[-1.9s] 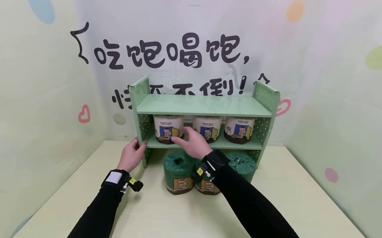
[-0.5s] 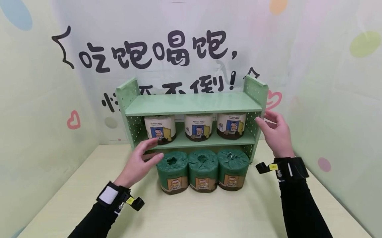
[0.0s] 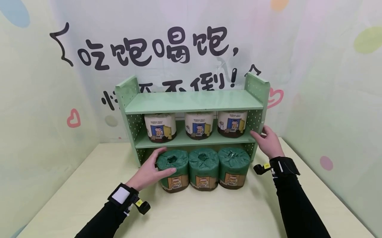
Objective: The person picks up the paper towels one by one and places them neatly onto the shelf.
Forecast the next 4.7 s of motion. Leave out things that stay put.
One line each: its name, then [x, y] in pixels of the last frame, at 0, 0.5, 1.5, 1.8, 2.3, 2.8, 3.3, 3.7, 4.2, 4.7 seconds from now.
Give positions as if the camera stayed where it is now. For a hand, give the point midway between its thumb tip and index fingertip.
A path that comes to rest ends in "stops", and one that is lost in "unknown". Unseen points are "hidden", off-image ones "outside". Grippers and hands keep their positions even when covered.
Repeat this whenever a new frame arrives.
green-wrapped paper roll: [173, 171] [173, 171] [173, 171] [173, 171] [172, 171] [172, 172] [169, 172] [165, 166] [171, 161] [167, 147]
left hand: [165, 157] [164, 162] [162, 164] [163, 165] [162, 166] [163, 167] [160, 165] [156, 159] [160, 154] [156, 140]

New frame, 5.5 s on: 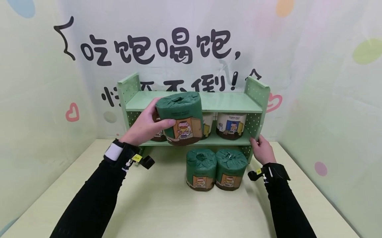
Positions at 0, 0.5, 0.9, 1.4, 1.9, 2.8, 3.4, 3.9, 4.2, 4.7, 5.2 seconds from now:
green-wrapped paper roll: [181, 118] [191, 105] [198, 99] [206, 95] [209, 92] [221, 89] [227, 88] stops
left hand: [167, 109] [178, 95] [186, 92] [192, 89] [196, 87] [212, 86] [218, 85] [214, 84] [208, 87] [198, 104] [191, 132]

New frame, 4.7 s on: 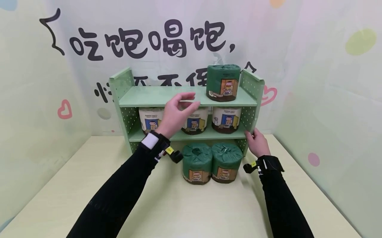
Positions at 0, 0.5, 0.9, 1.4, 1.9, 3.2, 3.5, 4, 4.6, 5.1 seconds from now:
left hand: [191, 99] [186, 127] [180, 143] [184, 152] [188, 158] [188, 163] [188, 164] [188, 165] [187, 162] [186, 158]

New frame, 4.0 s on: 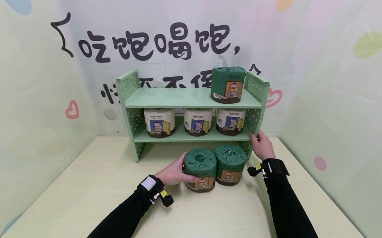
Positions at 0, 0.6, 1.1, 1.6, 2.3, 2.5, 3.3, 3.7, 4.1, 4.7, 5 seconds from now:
green-wrapped paper roll: [200, 170] [198, 169] [199, 166] [199, 164] [189, 140] [188, 131] [189, 101] [190, 94] [188, 93] [189, 89] [190, 87]
left hand: [192, 166] [191, 163] [190, 159] [190, 156] [179, 134] [179, 124] [179, 94] [179, 89] [179, 88] [176, 83] [177, 82]

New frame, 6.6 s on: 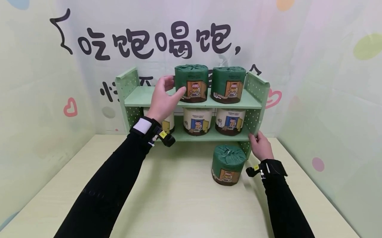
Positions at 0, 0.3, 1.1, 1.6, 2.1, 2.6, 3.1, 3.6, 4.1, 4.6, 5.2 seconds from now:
green-wrapped paper roll: [228, 165] [228, 165] [228, 165] [228, 165] [228, 165] [229, 165] [225, 167] [224, 168] [223, 169] [220, 167] [211, 158]
left hand: [173, 82] [177, 93] [191, 125] [202, 138] [214, 150] [216, 155] [215, 158] [216, 161] [214, 162] [211, 159] [201, 148]

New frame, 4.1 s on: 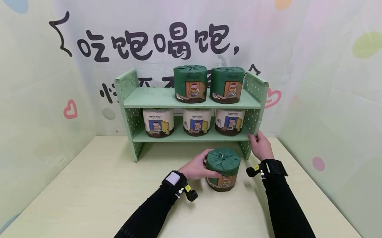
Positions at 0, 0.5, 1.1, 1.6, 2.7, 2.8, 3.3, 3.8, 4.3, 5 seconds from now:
green-wrapped paper roll: [223, 169] [220, 167] [211, 158] [200, 150] [174, 124] [171, 119] [153, 99] [152, 92] [151, 88] [153, 85]
left hand: [213, 163] [211, 159] [200, 148] [189, 138] [160, 111] [155, 107] [138, 90] [137, 82] [135, 81] [139, 81]

